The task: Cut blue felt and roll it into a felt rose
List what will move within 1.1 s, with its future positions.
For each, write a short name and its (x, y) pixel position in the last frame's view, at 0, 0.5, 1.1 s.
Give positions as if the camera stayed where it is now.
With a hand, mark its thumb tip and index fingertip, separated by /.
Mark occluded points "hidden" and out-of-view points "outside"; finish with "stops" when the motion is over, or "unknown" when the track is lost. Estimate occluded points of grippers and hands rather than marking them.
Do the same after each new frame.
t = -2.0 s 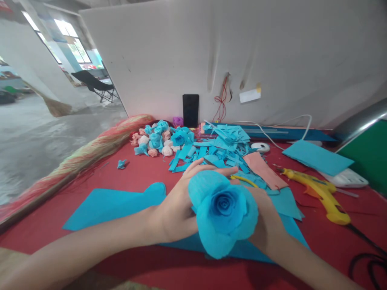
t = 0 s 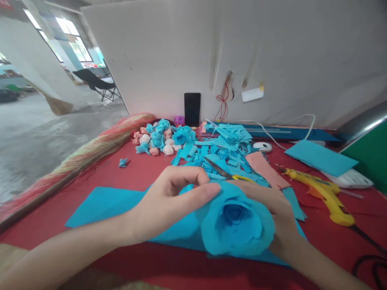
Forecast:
blue felt rose: (234, 218) (232, 228) (223, 239)
left hand: (221, 184)/(200, 208) (210, 180)/(196, 210) (232, 238)/(241, 242)
right hand: (233, 198)/(220, 204) (239, 204)/(220, 200) (236, 206)/(228, 214)

